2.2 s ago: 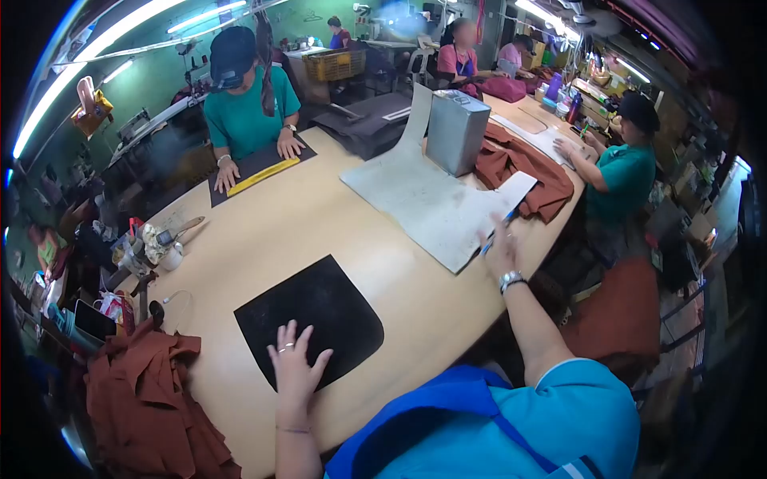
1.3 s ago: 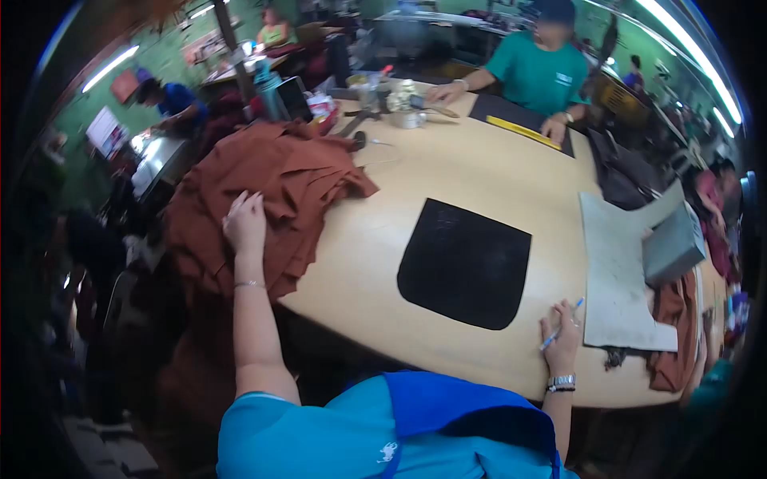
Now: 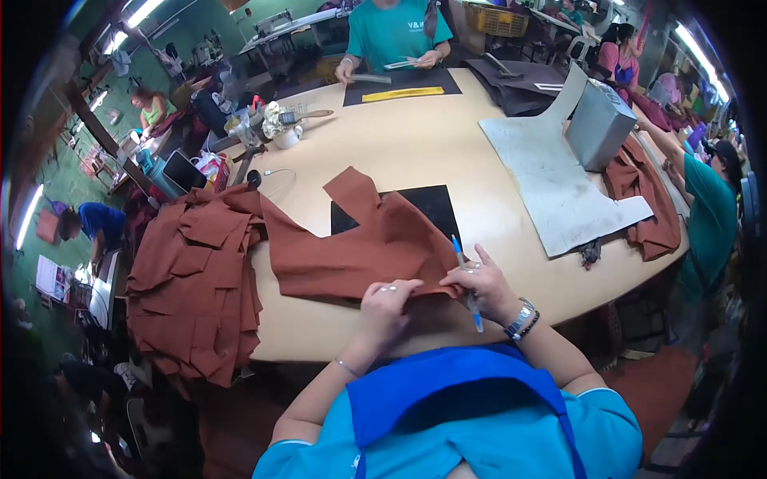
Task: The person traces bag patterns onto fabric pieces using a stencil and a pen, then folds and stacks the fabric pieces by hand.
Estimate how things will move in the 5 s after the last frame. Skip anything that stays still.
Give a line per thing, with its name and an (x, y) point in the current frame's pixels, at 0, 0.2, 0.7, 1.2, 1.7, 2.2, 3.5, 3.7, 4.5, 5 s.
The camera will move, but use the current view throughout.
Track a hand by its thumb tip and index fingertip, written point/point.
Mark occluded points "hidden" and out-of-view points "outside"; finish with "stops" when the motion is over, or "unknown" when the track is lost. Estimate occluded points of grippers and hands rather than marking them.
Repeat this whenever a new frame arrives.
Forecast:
blue ballpoint pen: (467, 284) (466, 297) (625, 248) (512, 39) (525, 237) (567, 267) (625, 163) (619, 153) (616, 146) (617, 160)
white bag-shaped stencil: (545, 180) (545, 180) (545, 180) (545, 180) (545, 180) (545, 180) (569, 130) (549, 116) (509, 124) (455, 183)
rust-brown bag-shaped fabric piece: (366, 257) (368, 265) (451, 353) (396, 94) (410, 213) (422, 266) (430, 329) stops
left hand: (412, 301)/(419, 293) (400, 310)/(410, 305) (318, 362)/(312, 354) (272, 93)/(288, 75) (333, 272)/(345, 258) (349, 325)/(349, 311) outside outside unknown
right hand: (451, 294)/(443, 283) (455, 300)/(447, 292) (579, 295)/(582, 286) (495, 48)/(482, 35) (511, 242)/(507, 235) (547, 268)/(559, 259) (614, 136)/(615, 122) (604, 120)/(604, 110) (583, 99)/(591, 72) (571, 119)/(544, 101)

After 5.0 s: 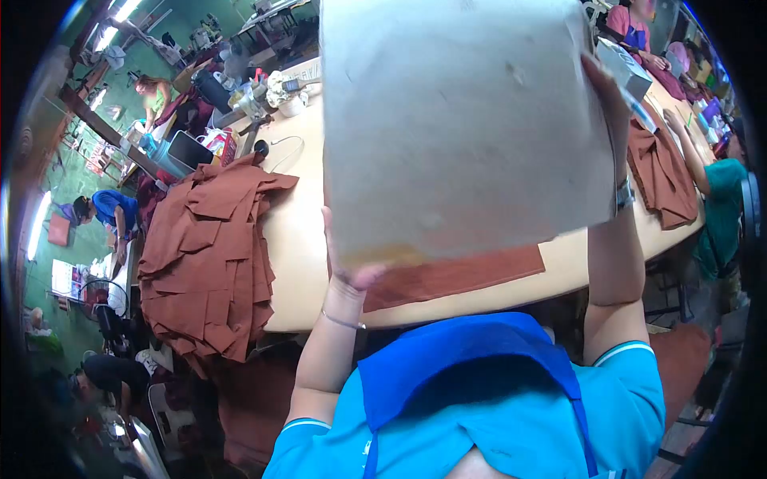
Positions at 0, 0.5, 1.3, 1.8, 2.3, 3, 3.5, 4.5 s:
blue ballpoint pen: (638, 110) (557, 193) (549, 188) (557, 193) (574, 184) (462, 144) (453, 157) (380, 145)
white bag-shaped stencil: (467, 132) (444, 227) (438, 223) (434, 221) (442, 223) stops
left hand: (324, 205)/(392, 192) (342, 247)/(333, 236) (341, 243)/(325, 228) (336, 243)/(327, 228) (356, 214)/(344, 197) (413, 182)/(407, 165) (397, 198)/(390, 178) (398, 198)/(372, 172)
right hand: (586, 64)/(556, 47) (537, 194)/(540, 170) (529, 197)/(538, 181) (537, 196)/(540, 181) (559, 163)/(549, 162) (440, 145)/(439, 144) (434, 159)/(437, 160) (364, 154)/(367, 156)

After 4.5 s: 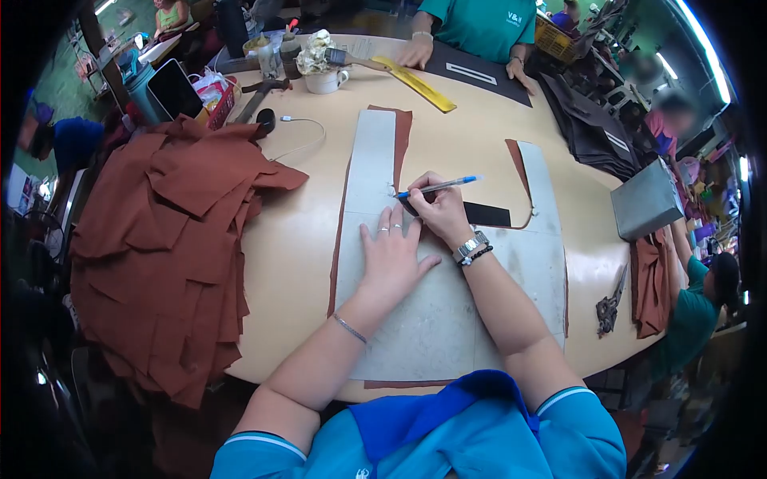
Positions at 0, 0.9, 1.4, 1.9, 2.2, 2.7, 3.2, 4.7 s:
blue ballpoint pen: (436, 187) (542, 207) (563, 224) (562, 225) (569, 226) (574, 313) (625, 336) (528, 272)
white bag-shaped stencil: (449, 293) (449, 293) (449, 293) (449, 293) (449, 293) (461, 294) (504, 282) (595, 251)
right hand: (412, 191)/(413, 192) (519, 198)/(518, 200) (544, 218)/(544, 218) (544, 217)/(543, 219) (553, 217)/(550, 215) (560, 305)/(568, 292) (617, 306)/(616, 291) (511, 264)/(515, 244)

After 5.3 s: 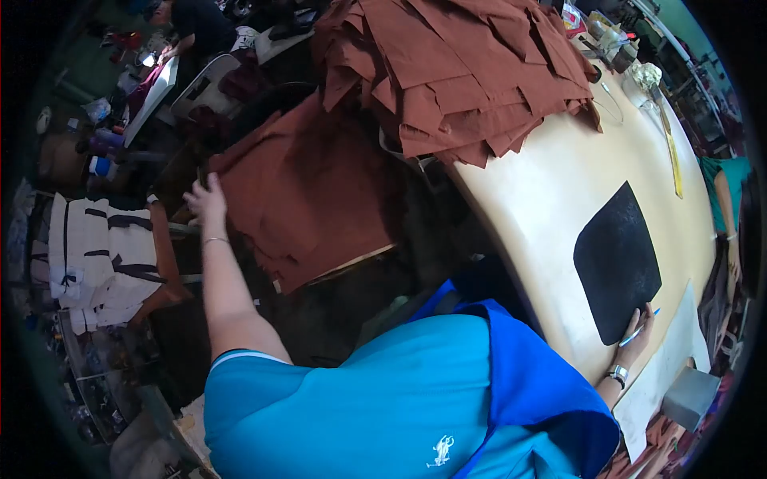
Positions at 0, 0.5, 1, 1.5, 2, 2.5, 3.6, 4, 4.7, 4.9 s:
blue ballpoint pen: (639, 329) (639, 327) (638, 327) (638, 328) (625, 338) (618, 365) (652, 403) (655, 425) hidden (683, 376)
rust-brown bag-shaped fabric piece: (449, 66) (449, 66) (449, 66) (463, 44) (539, 191) (554, 247) (576, 350) (593, 338) hidden (691, 252)
left hand: (215, 171)/(200, 174) (293, 153)/(290, 134) (369, 90)/(361, 60) (528, 40)/(519, 28) (604, 336)/(617, 323) (567, 331)/(579, 329) (592, 279)/(584, 269) (629, 273)/(637, 258) unknown
right hand: (638, 312)/(647, 304) (638, 310)/(646, 303) (638, 313)/(649, 304) (637, 314)/(649, 308) (605, 332)/(638, 313) (604, 357)/(625, 346) (646, 394)/(656, 388) (647, 410)/(658, 402) unknown

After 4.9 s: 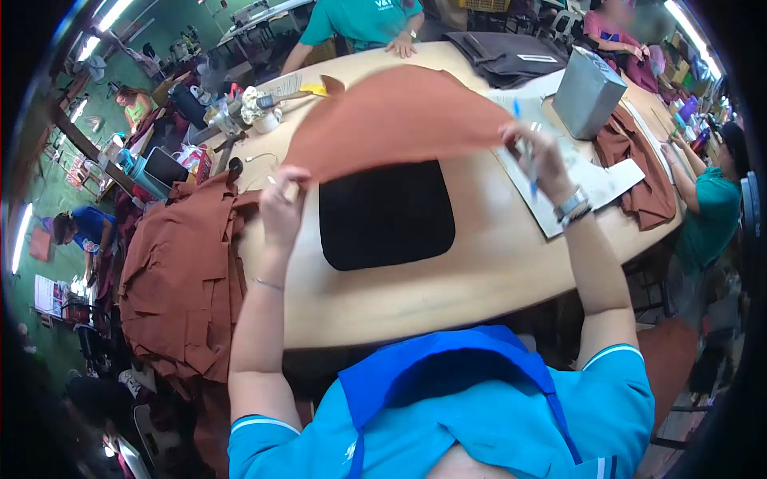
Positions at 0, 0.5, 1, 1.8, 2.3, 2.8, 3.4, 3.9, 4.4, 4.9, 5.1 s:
blue ballpoint pen: (526, 150) (579, 236) hidden hidden hidden (534, 206) (530, 207) (537, 208) (539, 213) (540, 208) (550, 204)
white bag-shaped stencil: (557, 162) (557, 162) (541, 149) (535, 75) (446, 171) (419, 232) (420, 229) (417, 225) (426, 227) (420, 227) (419, 233)
rust-brown bag-shaped fabric piece: (395, 117) (412, 231) (388, 306) stops
left hand: (306, 184)/(304, 176) (331, 297)/(338, 287) (352, 310)/(344, 302) (344, 290)/(335, 278) (332, 202)/(354, 194) (320, 249)/(307, 236) (322, 245)/(305, 230) (315, 244)/(305, 229) (317, 243)/(304, 227) (318, 244)/(305, 231) (331, 227)/(316, 211)
right hand: (511, 145)/(508, 136) (567, 217)/(569, 216) (599, 178)/(600, 179) (595, 45)/(591, 33) (530, 109)/(508, 98) (506, 206)/(516, 187) (504, 207)/(517, 188) (514, 206)/(520, 193) (516, 210)/(521, 198) (516, 204)/(521, 192) (527, 175)/(518, 176)

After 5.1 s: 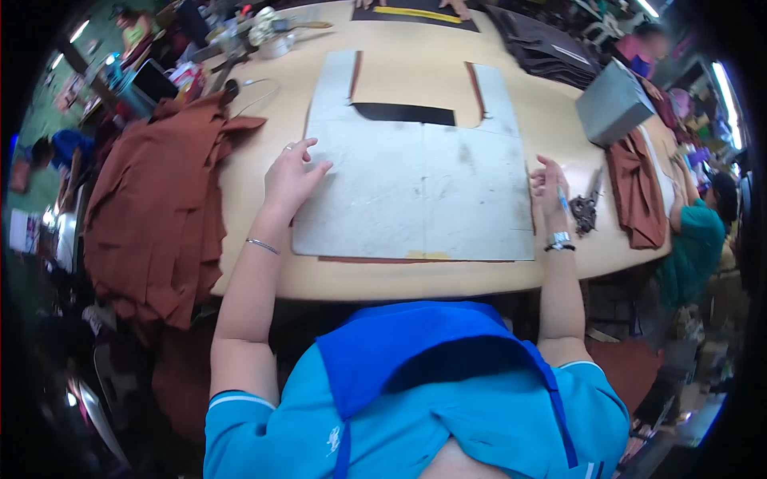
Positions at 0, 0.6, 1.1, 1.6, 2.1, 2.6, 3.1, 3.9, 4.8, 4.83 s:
blue ballpoint pen: (561, 195) (473, 121) (453, 123) (459, 113) (379, 91) (377, 94) (487, 106) (516, 120) (568, 208) (569, 208)
white bag-shaped stencil: (423, 186) (423, 186) (423, 186) (423, 186) (423, 186) (423, 186) (423, 186) (423, 186) (429, 213) (431, 212)
left hand: (329, 166)/(315, 146) (404, 142)/(404, 123) (401, 144)/(401, 127) (387, 156)/(370, 126) unknown
right hand: (545, 161)/(534, 159) (451, 119)/(450, 118) (432, 124)/(435, 125) (438, 111)/(438, 111) (361, 96)/(363, 98) (359, 99)/(360, 100) (464, 103)/(464, 104) (498, 117)/(498, 119) (542, 189)/(541, 181) (546, 189)/(546, 180)

